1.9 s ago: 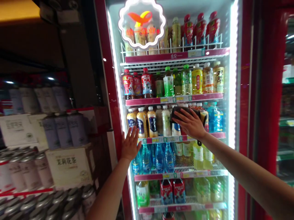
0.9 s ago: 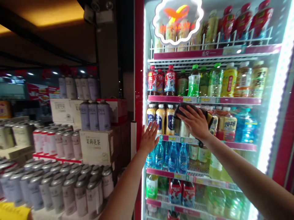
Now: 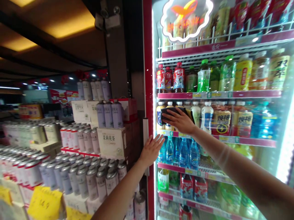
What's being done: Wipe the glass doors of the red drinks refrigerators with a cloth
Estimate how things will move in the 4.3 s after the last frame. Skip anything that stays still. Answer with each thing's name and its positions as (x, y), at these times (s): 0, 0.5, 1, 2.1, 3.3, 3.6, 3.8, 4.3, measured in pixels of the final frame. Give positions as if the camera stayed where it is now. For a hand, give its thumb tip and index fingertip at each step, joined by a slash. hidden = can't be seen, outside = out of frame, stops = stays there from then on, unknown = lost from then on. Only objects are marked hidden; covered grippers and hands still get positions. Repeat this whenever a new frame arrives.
dark gray cleaning cloth: (175, 116) (162, 111) (158, 107) (157, 134) (158, 160) (163, 123) (159, 123) (162, 154)
left hand: (158, 148)/(165, 139) (152, 152)/(161, 146) (157, 156)/(158, 149) (150, 166)/(159, 159) (148, 187)/(155, 178) (149, 167)/(155, 156) (149, 164)/(153, 151) (148, 168)/(152, 156)
right hand: (171, 123)/(161, 120) (158, 121)/(150, 118) (154, 114)/(145, 111) (151, 142)/(145, 141) (152, 167)/(146, 166) (158, 130)/(151, 125) (155, 131)/(149, 127) (155, 162)/(150, 159)

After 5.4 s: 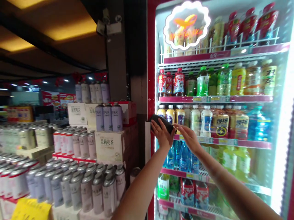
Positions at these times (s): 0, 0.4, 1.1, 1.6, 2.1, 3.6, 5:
dark gray cleaning cloth: (161, 125) (160, 124) (173, 121) (175, 115) (181, 117) (205, 120) (224, 115)
left hand: (173, 127)/(158, 119) (171, 130)/(164, 118) (183, 129)/(179, 117) (185, 123)/(179, 111) (190, 125)/(185, 113) (214, 132)/(216, 117) (234, 127)/(238, 109)
right hand: (178, 128)/(173, 124) (223, 145)/(217, 137) (225, 161)/(218, 153) (227, 175)/(218, 168) (227, 176)/(218, 168) (228, 173)/(218, 166) (225, 173)/(216, 165)

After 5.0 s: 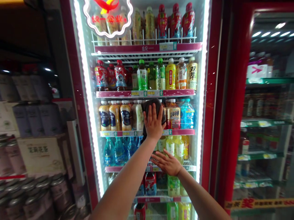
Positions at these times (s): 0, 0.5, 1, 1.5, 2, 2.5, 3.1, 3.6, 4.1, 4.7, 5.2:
dark gray cleaning cloth: (153, 113) (163, 112) (171, 124) (171, 118) (174, 116) (183, 119) (199, 128) (196, 140) (177, 130) (154, 125) (148, 138)
left hand: (164, 123)/(161, 107) (170, 125)/(169, 108) (171, 138)/(181, 126) (176, 133)/(181, 118) (181, 131)/(186, 116) (187, 133)/(194, 118) (199, 137)/(211, 129) (198, 146)/(208, 141) (181, 142)/(187, 130) (164, 139)/(163, 124) (158, 149)/(156, 134)
right hand: (159, 167)/(151, 161) (159, 166)/(151, 161) (161, 166)/(152, 160) (192, 146)/(187, 133) (198, 149)/(192, 134) (206, 149)/(204, 134) (210, 153)/(203, 139) (214, 153)/(214, 139) (200, 154)/(200, 141) (190, 155)/(188, 143) (190, 156)/(190, 145)

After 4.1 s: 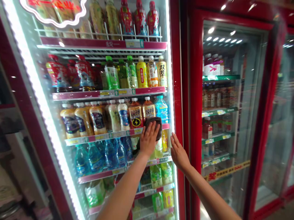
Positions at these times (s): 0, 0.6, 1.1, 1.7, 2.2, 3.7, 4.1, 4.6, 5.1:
dark gray cleaning cloth: (152, 128) (128, 127) (123, 140) (115, 154) (108, 158) (63, 160) (64, 194) (64, 193) (69, 186)
left hand: (156, 139)/(160, 127) (140, 138)/(137, 124) (135, 150)/(131, 136) (123, 162)/(120, 146) (115, 165)/(114, 149) (81, 163)/(66, 152) (79, 185)/(59, 184) (75, 184)/(56, 183) (88, 182)/(72, 175)
right hand: (173, 147)/(171, 136) (165, 149)/(162, 139) (165, 150)/(163, 140) (146, 164)/(138, 154) (142, 166)/(130, 158) (103, 170)/(99, 159) unknown

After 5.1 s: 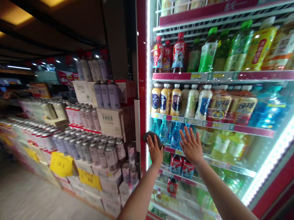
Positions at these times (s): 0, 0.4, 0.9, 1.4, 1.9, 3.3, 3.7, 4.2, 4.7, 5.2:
dark gray cleaning cloth: (153, 140) (170, 143) (179, 142) (188, 147) (200, 153) (243, 156) (253, 156) (259, 164) (254, 168) (240, 168)
left hand: (162, 143)/(155, 134) (174, 152)/(177, 140) (184, 151)/(188, 139) (190, 157)/(198, 145) (198, 157)/(216, 155) (247, 162)/(268, 164) (260, 165)/(281, 167) (265, 172)/(284, 174) (254, 175)/(277, 181) (236, 177)/(247, 174)
right hand: (180, 142)/(181, 131) (195, 151)/(189, 139) (220, 164)/(213, 150) (226, 168)/(216, 154) (246, 177)/(233, 161) (274, 186)/(265, 167) (280, 193)/(270, 171) outside outside (289, 203)/(289, 182)

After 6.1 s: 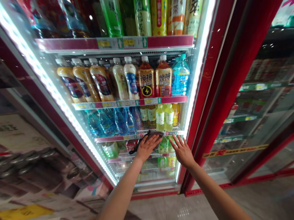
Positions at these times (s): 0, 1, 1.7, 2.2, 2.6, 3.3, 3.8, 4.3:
dark gray cleaning cloth: (151, 140) (124, 143) (120, 156) (123, 153) (118, 147) (99, 155) (84, 151) (9, 139)
left hand: (151, 145)/(160, 140) (136, 150)/(130, 140) (128, 154)/(112, 152) (133, 157)/(118, 152) (125, 156)/(118, 144) (108, 157)/(91, 151) (92, 159)/(88, 146) (29, 149)/(5, 136)
right hand: (177, 149)/(169, 139) (178, 151)/(169, 143) (140, 154)/(131, 146) (142, 149)/(132, 141) (143, 149)/(132, 142) (125, 153)/(112, 145) (124, 143)/(107, 137) (122, 144)/(107, 139)

